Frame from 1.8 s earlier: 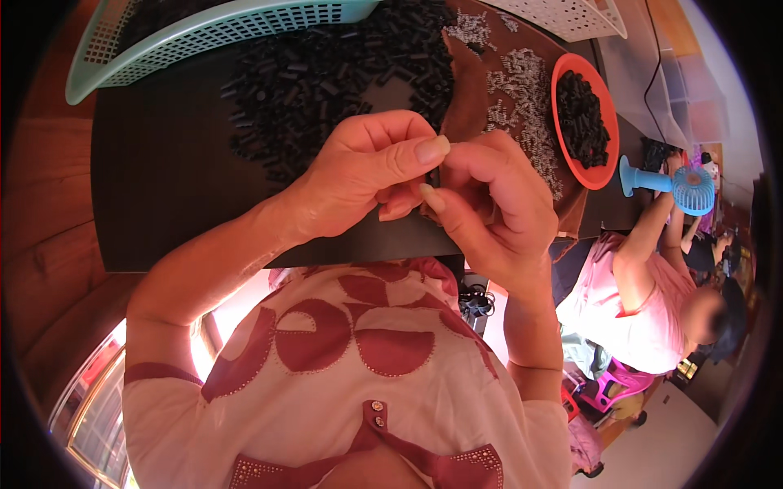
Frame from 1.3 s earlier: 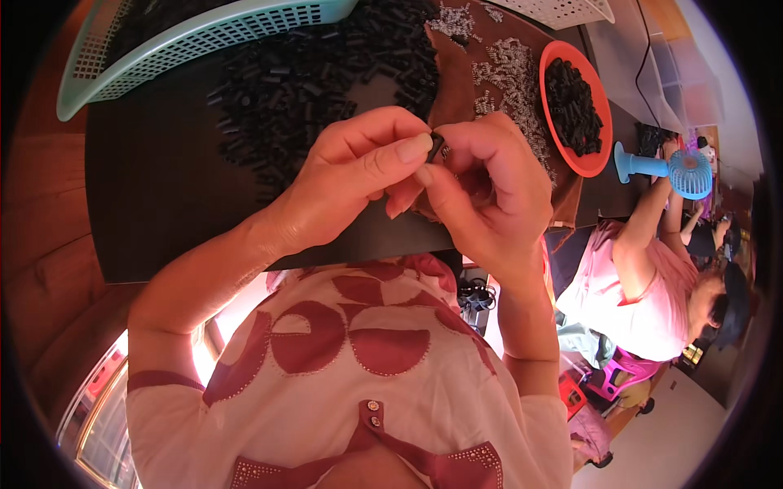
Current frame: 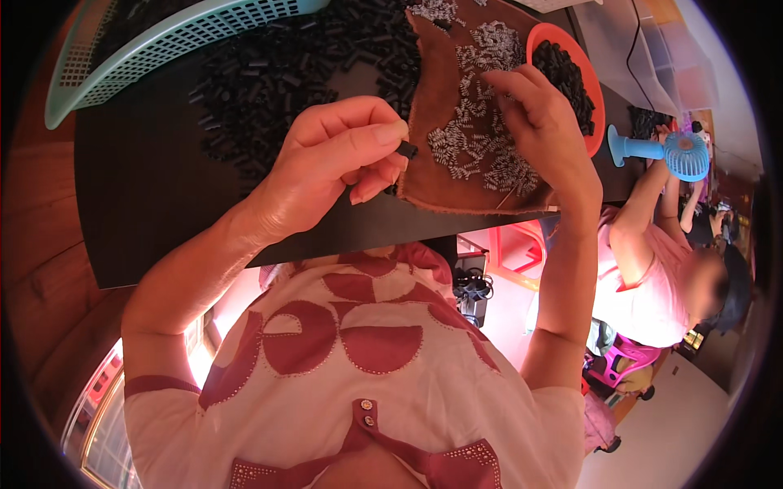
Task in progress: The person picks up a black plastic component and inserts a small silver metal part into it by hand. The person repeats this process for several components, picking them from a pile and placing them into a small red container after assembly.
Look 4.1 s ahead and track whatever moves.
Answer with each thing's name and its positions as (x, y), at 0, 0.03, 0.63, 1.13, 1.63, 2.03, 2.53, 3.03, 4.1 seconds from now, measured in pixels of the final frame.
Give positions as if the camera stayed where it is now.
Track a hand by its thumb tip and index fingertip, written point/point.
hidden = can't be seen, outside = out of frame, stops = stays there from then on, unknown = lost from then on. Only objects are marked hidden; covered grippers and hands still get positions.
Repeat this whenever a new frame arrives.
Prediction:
black plastic barrel piece: (406, 149) (406, 149) (406, 147) (407, 155) (408, 156) (408, 156) (409, 152) (388, 111) (407, 131)
left hand: (391, 123)/(400, 144) (391, 122)/(399, 143) (394, 122)/(398, 146) (390, 129)/(396, 156) (389, 131)/(398, 154) (395, 126)/(397, 162) (392, 130)/(404, 151) (365, 90)/(376, 127) (386, 102)/(408, 143)
right hand: (508, 103)/(493, 84) (510, 99)/(494, 80) (499, 82)/(491, 67) (506, 71)/(496, 59) (497, 53)/(483, 33) (498, 54)/(494, 48) (489, 61)/(489, 55) (474, 72)/(471, 67) (406, 133)/(411, 120)

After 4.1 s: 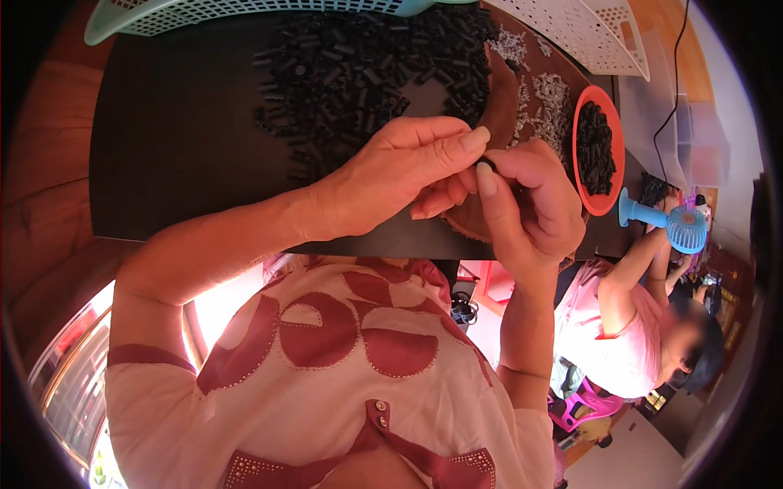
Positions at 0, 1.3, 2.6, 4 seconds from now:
black plastic barrel piece: (485, 164) (482, 208) (479, 207) (473, 151)
left hand: (473, 133)/(478, 173) (483, 187)/(477, 210) (480, 186)/(475, 207) (463, 123)/(469, 157)
right hand: (482, 166)/(493, 157) (453, 78)/(444, 63) (445, 75)/(445, 70) (515, 151)/(521, 144)

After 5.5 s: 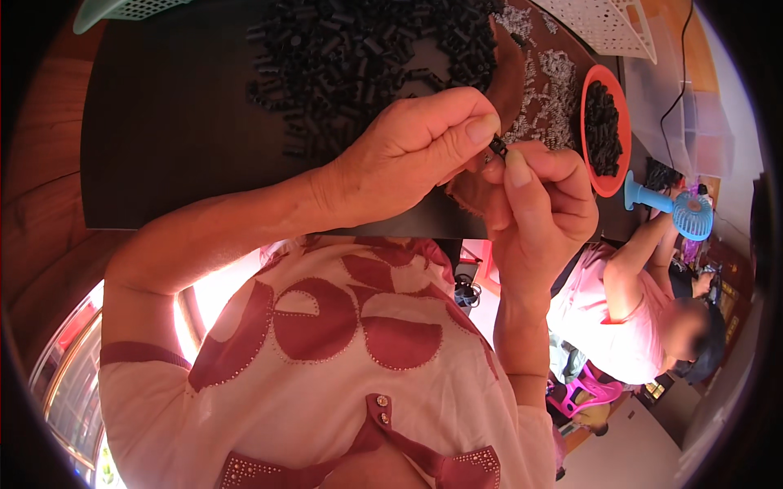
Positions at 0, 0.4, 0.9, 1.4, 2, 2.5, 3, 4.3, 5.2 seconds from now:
black plastic barrel piece: (495, 144) (493, 150) (494, 151) (495, 143) (491, 165) (490, 178) hidden hidden hidden
black plastic plunger insert: (503, 153) (500, 157) (499, 156) (499, 154) (491, 174) hidden hidden hidden hidden
left hand: (492, 122)/(495, 143) (492, 123)/(489, 151) (495, 126)/(494, 153) (492, 112)/(492, 139) (500, 134)/(484, 153) (506, 145)/(465, 170) (500, 151)/(467, 180) (504, 141)/(474, 180) (482, 77)/(495, 132)
right hand: (520, 158)/(524, 162) (512, 165)/(515, 168) (508, 164)/(515, 165) (495, 169)/(506, 158) (475, 176)/(504, 162) (463, 175)/(498, 160) (473, 184)/(504, 176) outside (513, 128)/(523, 116)

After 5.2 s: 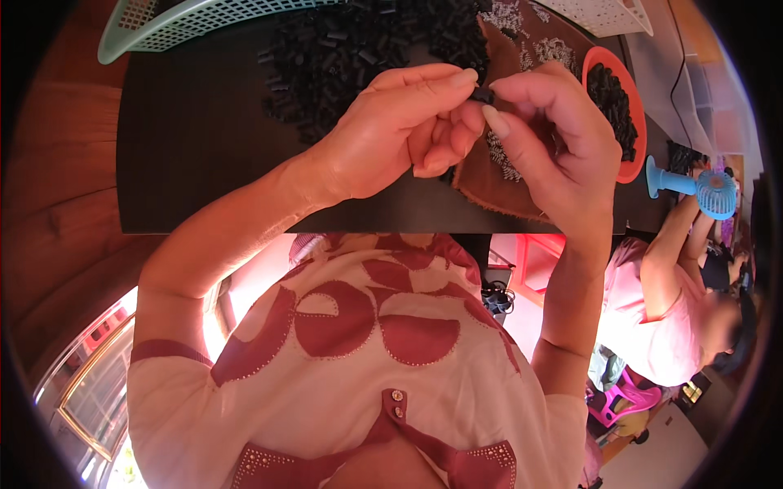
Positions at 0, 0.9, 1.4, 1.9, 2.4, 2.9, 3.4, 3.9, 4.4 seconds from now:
black plastic barrel piece: (482, 94) (479, 127) (475, 110) (457, 95) (477, 109) (475, 106) (479, 120) hidden hidden
small silver metal spring: hidden hidden hidden hidden (494, 121) (482, 106) hidden hidden hidden
left hand: (457, 64)/(481, 116) (465, 99)/(475, 126) (460, 85)/(474, 114) (436, 66)/(450, 98) (461, 83)/(472, 113) (463, 82)/(464, 128) (470, 97)/(475, 131) (489, 128)/(485, 165) (485, 123)/(481, 162)
right hand: (499, 110)/(504, 95) (532, 2)/outside (526, 4)/(529, 1) (534, 21)/(537, 21) (513, 123)/(516, 129) (486, 121)/(502, 131) (496, 68)/(503, 76) (453, 42)/(453, 33) (434, 36)/(437, 24)

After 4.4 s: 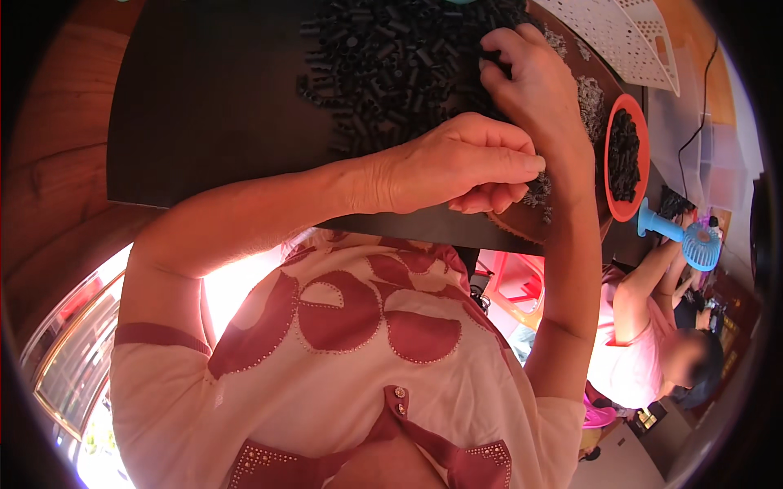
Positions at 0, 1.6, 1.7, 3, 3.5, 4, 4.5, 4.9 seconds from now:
black plastic barrel piece: hidden (525, 141) (525, 140) (529, 163) (530, 175) (532, 186) (529, 205) (616, 169)
black plastic plunger insert: (492, 57) (545, 158) (545, 157) (532, 168) (533, 184) (531, 197) hidden hidden
left hand: (538, 161)/(521, 192) (519, 110)/(517, 143) (520, 112)/(518, 143) (535, 143)/(526, 168) (540, 150)/(531, 175) (543, 147)/(523, 184) (552, 165)/(519, 204) (531, 139)/(488, 187)
right hand: (490, 56)/(495, 44) (545, 173)/(562, 167) (544, 172)/(561, 168) (535, 182)/(548, 180) (519, 192)/(539, 191) (511, 195)/(539, 163) (506, 203)/(540, 196) (604, 173)/(616, 172)

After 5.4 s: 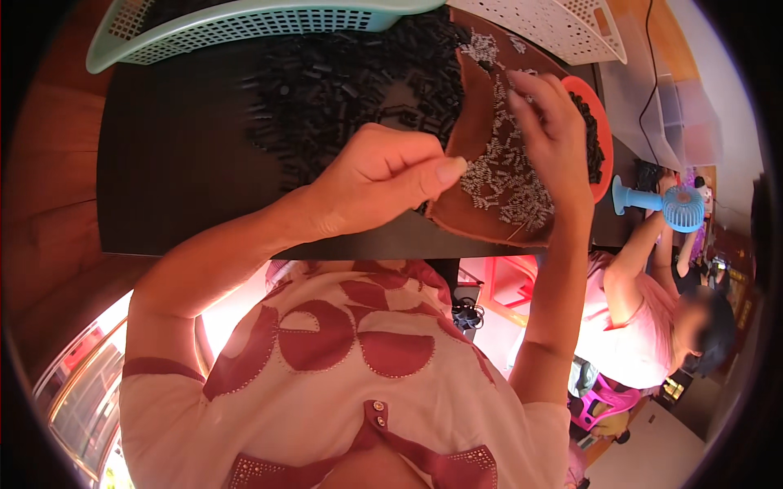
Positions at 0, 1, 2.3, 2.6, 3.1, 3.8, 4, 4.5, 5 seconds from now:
black plastic barrel piece: (486, 66) (484, 66) (459, 150) (472, 159) (469, 148) (458, 137) (455, 135) (454, 128) (441, 128)
small silver metal spring: hidden hidden hidden hidden hidden hidden hidden (486, 101) (446, 125)
left hand: (449, 166)/(422, 191) (449, 219)/(434, 217) (451, 114)/(468, 150) (453, 115)/(455, 168) (440, 106)/(470, 142) (438, 116)/(447, 127) (440, 119)/(447, 124) (438, 104)/(449, 119) (428, 102)/(442, 112)
right hand: (523, 96)/(523, 79) (497, 68)/(491, 56) (474, 166)/(480, 141) (471, 167)/(478, 146) (463, 161)/(471, 129) (536, 63)/(539, 58) (530, 62)/(534, 58) (495, 112)/(496, 98) (456, 136)/(459, 126)

